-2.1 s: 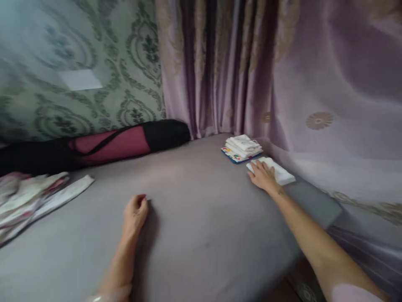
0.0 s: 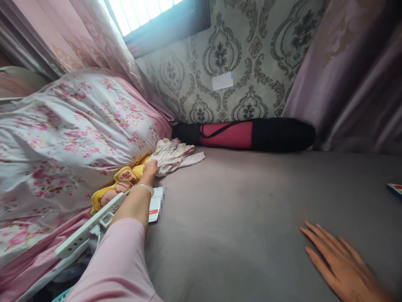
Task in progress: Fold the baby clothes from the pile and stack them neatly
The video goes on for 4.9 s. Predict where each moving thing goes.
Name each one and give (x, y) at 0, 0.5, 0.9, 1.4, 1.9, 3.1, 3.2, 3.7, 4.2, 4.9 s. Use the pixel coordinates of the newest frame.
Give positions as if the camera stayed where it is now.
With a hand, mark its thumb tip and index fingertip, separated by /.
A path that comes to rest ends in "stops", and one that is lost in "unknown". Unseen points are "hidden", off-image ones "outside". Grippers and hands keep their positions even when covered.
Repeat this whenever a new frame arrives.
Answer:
white patterned baby shirt: (166, 154) (172, 154) (189, 157) (223, 172) (249, 190) (269, 213) (269, 214) (268, 217) (266, 207) (270, 204)
left hand: (159, 169)/(159, 165) (166, 141)/(169, 143) (181, 133)/(181, 138) (227, 144)/(225, 150) (255, 166)/(249, 166) (281, 191)/(281, 191) (283, 193)/(282, 194) (286, 198)/(265, 209) (260, 191)/(257, 196) (244, 196)/(246, 183)
right hand: (307, 254)/(300, 231) (308, 253)/(300, 230) (307, 252)/(299, 230) (289, 225)/(279, 216) (279, 190)/(278, 191) (292, 191)/(283, 185) (284, 193)/(280, 185) (282, 197)/(274, 192) (298, 187)/(291, 189) (308, 184)/(303, 185)

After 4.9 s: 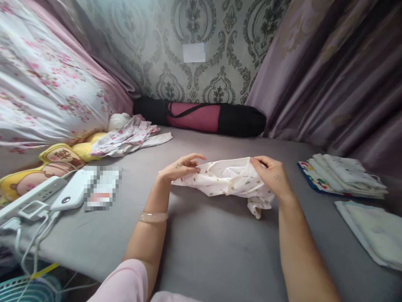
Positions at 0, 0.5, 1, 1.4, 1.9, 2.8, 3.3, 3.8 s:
white patterned baby shirt: (225, 179) (226, 178) (224, 178) (224, 177) (236, 161) (233, 169) (235, 157) (237, 155)
left hand: (202, 171)/(206, 161) (210, 164)/(209, 162) (211, 160)/(208, 160) (207, 154)/(204, 155) (209, 124)/(210, 122) (204, 121)/(202, 119) (202, 127)/(199, 127) (207, 139)/(202, 136)
right hand: (251, 159)/(249, 161) (252, 160)/(249, 161) (251, 159)/(248, 161) (253, 159)/(249, 161) (281, 138)/(272, 135) (288, 135)/(276, 135) (284, 144)/(278, 149) (281, 162)/(274, 160)

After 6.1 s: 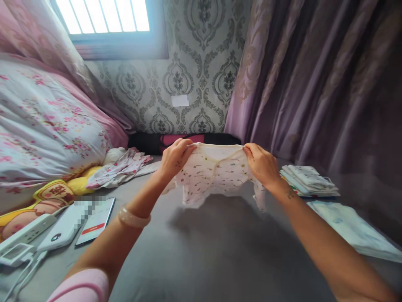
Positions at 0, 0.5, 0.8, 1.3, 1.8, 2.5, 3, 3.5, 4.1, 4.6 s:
white patterned baby shirt: (215, 172) (217, 213) (212, 224) (212, 217) (212, 208) (212, 204) stops
left hand: (195, 147)/(194, 145) (185, 154)/(178, 162) (195, 179)/(188, 186) (196, 181)/(195, 184) (199, 176)/(198, 177) (208, 176)/(210, 174) (232, 188)/(232, 183) (233, 188)/(231, 183) (237, 191)/(234, 183) (239, 194)/(234, 183)
right hand: (245, 149)/(243, 149) (252, 160)/(249, 166) (232, 181)/(231, 186) (228, 182)/(227, 185) (228, 179)/(229, 181) (233, 169)/(232, 181) (239, 181)/(244, 193) (268, 200)/(272, 204) (274, 190)/(275, 194) (278, 198)/(281, 200)

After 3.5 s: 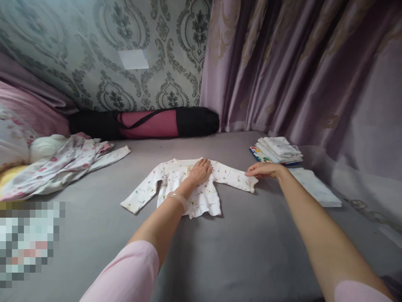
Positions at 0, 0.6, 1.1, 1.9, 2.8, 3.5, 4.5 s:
left hand: (211, 168)/(210, 162) (215, 171)/(212, 162) (217, 173)/(212, 162) (215, 173)/(211, 162) (181, 171)/(180, 164) (135, 187)/(132, 190) (117, 178)/(119, 178)
right hand: (245, 176)/(248, 178) (250, 165)/(251, 168) (254, 172)/(256, 172) (215, 173)/(221, 167) (234, 174)/(235, 168) (195, 165)/(197, 159) (163, 171)/(166, 162)

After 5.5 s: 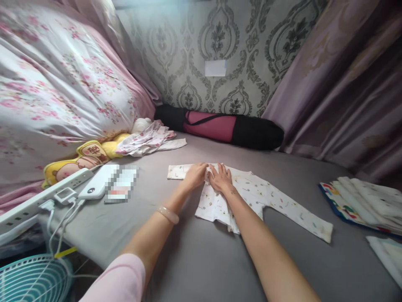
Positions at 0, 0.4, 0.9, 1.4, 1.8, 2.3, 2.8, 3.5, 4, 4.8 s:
left hand: (204, 171)/(209, 168) (206, 173)/(208, 166) (186, 170)/(184, 165) (200, 193)/(195, 198) (205, 210)/(194, 213) (203, 206)/(194, 206) (199, 202)/(200, 195) (225, 234)/(227, 225) (224, 200)/(216, 211) (202, 194)/(200, 191)
right hand: (209, 172)/(211, 166) (211, 172)/(211, 165) (211, 173)/(211, 165) (250, 176)/(244, 177) (263, 232)/(270, 244) (264, 235)/(266, 244) (270, 239)/(268, 233) (231, 233)/(232, 226) (248, 212)/(247, 211) (240, 205)/(236, 195)

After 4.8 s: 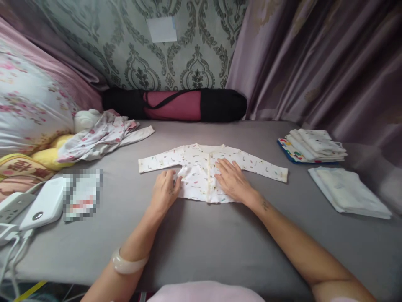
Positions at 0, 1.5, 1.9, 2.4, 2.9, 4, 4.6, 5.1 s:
left hand: (181, 178)/(178, 176) (177, 178)/(172, 185) (188, 179)/(186, 183) (230, 168)/(230, 171) (257, 169)/(262, 165) (274, 174)/(277, 170) (238, 154)/(241, 152) (236, 160)/(237, 155)
right hand: (217, 176)/(213, 169) (221, 160)/(215, 158) (245, 176)/(245, 181) (242, 187)/(244, 191) (245, 190)/(244, 196) (249, 192)/(247, 192) (280, 175)/(280, 170) (280, 170)/(283, 172)

